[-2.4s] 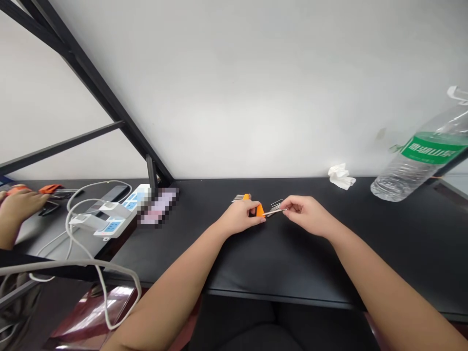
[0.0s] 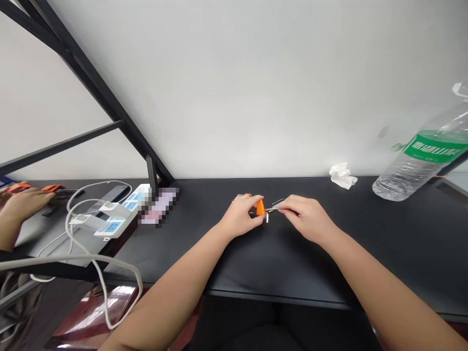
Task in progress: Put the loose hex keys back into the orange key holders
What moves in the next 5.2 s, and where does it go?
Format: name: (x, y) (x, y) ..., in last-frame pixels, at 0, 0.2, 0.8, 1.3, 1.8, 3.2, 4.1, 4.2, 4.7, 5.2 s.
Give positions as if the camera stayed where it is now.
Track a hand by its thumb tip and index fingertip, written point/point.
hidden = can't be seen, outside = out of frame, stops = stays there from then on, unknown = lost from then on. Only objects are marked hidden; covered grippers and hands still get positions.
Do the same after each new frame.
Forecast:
orange hex key holder: (260, 208) (261, 210) (263, 210) (258, 207) (255, 208) (262, 213) (259, 208) (257, 205) stops
silver hex key: hidden hidden hidden (275, 208) (276, 217) (269, 216) hidden hidden hidden hidden
silver hex key: hidden hidden hidden hidden (277, 206) hidden (282, 210) (286, 213) (266, 207) (273, 196)
left hand: (262, 216)/(265, 199) (262, 218)/(267, 201) (265, 218)/(268, 203) (260, 215)/(265, 201) (256, 217)/(263, 205) (262, 220)/(268, 211) (262, 216)/(265, 202) (261, 213)/(262, 199) (257, 206)/(256, 193) (258, 210)/(260, 193)
right hand: (284, 209)/(277, 213) (280, 212)/(273, 218) (282, 213)/(278, 210) (288, 210)/(280, 208) (288, 219)/(289, 221) (276, 216)/(269, 219) (293, 211)/(291, 215) (298, 215)/(296, 219) (272, 208)/(272, 212) (279, 203)/(278, 205)

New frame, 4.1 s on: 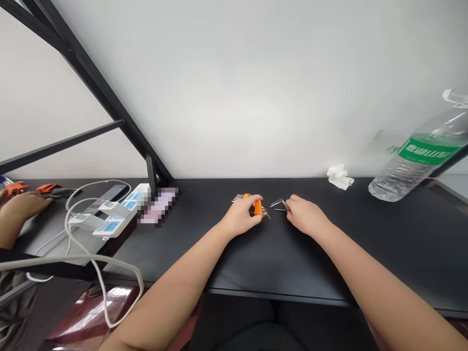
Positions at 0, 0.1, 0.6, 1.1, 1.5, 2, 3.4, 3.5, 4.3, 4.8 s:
silver hex key: (281, 210) (284, 213) (265, 207) (272, 196) (268, 203) (266, 208) hidden hidden hidden hidden
small silver hex key: hidden hidden hidden hidden hidden hidden (276, 205) (275, 205) (275, 214) (269, 213)
left hand: (262, 216)/(264, 202) (260, 212)/(261, 199) (257, 206)/(255, 193) (257, 210)/(259, 193) (259, 214)/(263, 198) (263, 221)/(269, 206) (260, 219)/(266, 202) (260, 219)/(266, 203) (261, 221)/(266, 205) (264, 226)/(268, 209)
right hand: (291, 211)/(290, 215) (296, 215)/(294, 218) (272, 208)/(271, 212) (278, 203)/(277, 205) (281, 205)/(274, 206) (277, 211)/(266, 211) (287, 209)/(279, 206) (286, 210)/(278, 208) (284, 219)/(284, 220) (279, 213)/(275, 220)

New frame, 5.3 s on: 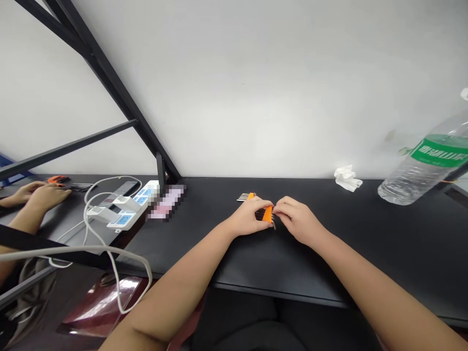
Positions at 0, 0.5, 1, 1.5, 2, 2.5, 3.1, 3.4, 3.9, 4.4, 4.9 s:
small silver hex key: hidden (280, 203) (285, 212) (273, 210) (273, 209) (275, 209) (278, 209) hidden hidden hidden hidden
tiny silver hex key: hidden hidden (279, 202) hidden hidden hidden hidden (279, 202) (279, 209) (272, 207) (273, 208)
right hand: (278, 213)/(271, 218) (289, 204)/(282, 201) (289, 216)/(288, 218) (282, 210)/(277, 214) (282, 211)/(275, 213) (277, 214)/(272, 218) (278, 205)/(282, 215) (288, 203)/(282, 200) (285, 216)/(283, 217) (279, 210)/(276, 214) (277, 210)/(274, 215)

